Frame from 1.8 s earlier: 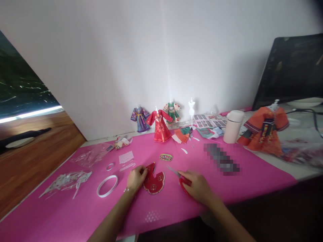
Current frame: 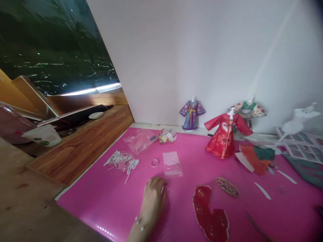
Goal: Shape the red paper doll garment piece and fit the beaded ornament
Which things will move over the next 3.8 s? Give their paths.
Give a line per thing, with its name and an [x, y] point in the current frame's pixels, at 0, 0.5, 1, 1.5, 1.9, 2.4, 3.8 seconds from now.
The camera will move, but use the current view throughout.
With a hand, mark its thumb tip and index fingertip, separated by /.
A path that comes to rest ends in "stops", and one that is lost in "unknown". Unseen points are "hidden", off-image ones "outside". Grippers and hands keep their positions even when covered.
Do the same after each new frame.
red-handled scissors: hidden [271, 240] outside [213, 199] [196, 183] [194, 182] [193, 182]
left hand: [164, 187]/[169, 186] [170, 180]/[175, 175] [178, 179]/[184, 172] [170, 178]/[178, 172] [173, 180]/[179, 175] stops

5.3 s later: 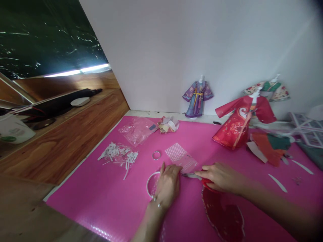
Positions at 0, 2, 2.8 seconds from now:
red-handled scissors: [198, 177] outside outside
clear sheet of pearl stickers: [180, 157] [190, 161] [190, 161]
left hand: [176, 175]/[183, 170] outside outside
right hand: [208, 180]/[197, 177] outside outside

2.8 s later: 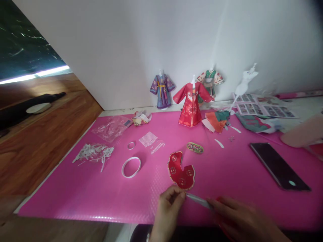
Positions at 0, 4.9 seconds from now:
left hand: [187, 192]/[184, 201] outside/[181, 228]

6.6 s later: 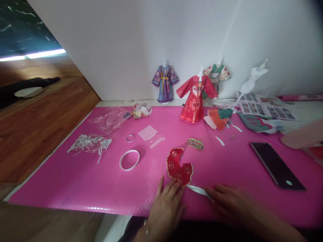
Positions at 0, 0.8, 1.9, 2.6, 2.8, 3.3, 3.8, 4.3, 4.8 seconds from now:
right hand: [217, 199]/[206, 196] [215, 199]/[204, 194] [216, 198]/[205, 194] [216, 197]/[206, 194] [216, 197]/[206, 194] [216, 197]/[206, 194] [215, 197]/[205, 192] [215, 196]/[204, 192] [219, 193]/[205, 192]

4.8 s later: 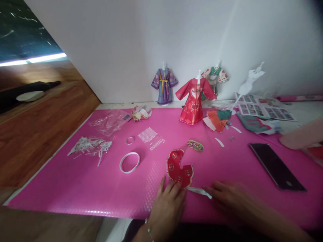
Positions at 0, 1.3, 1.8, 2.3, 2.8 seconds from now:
red-handled scissors: [207, 194] [207, 195] [209, 190] [216, 178] [217, 177]
left hand: [186, 200]/[189, 189] [183, 197]/[188, 190] [186, 194]/[189, 186] [189, 193]/[190, 182] [188, 189]/[190, 180]
right hand: [220, 195]/[206, 194] [217, 202]/[206, 198] [222, 201]/[207, 191] [223, 186]/[212, 174] [223, 185]/[213, 172]

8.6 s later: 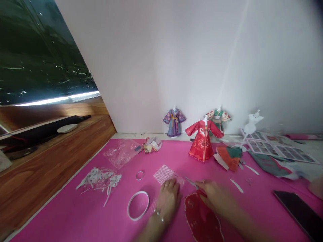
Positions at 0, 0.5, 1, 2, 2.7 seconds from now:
red-handled scissors: [197, 187] [191, 186] stops
right hand: [203, 193]/[195, 188] [196, 192]/[192, 188] stops

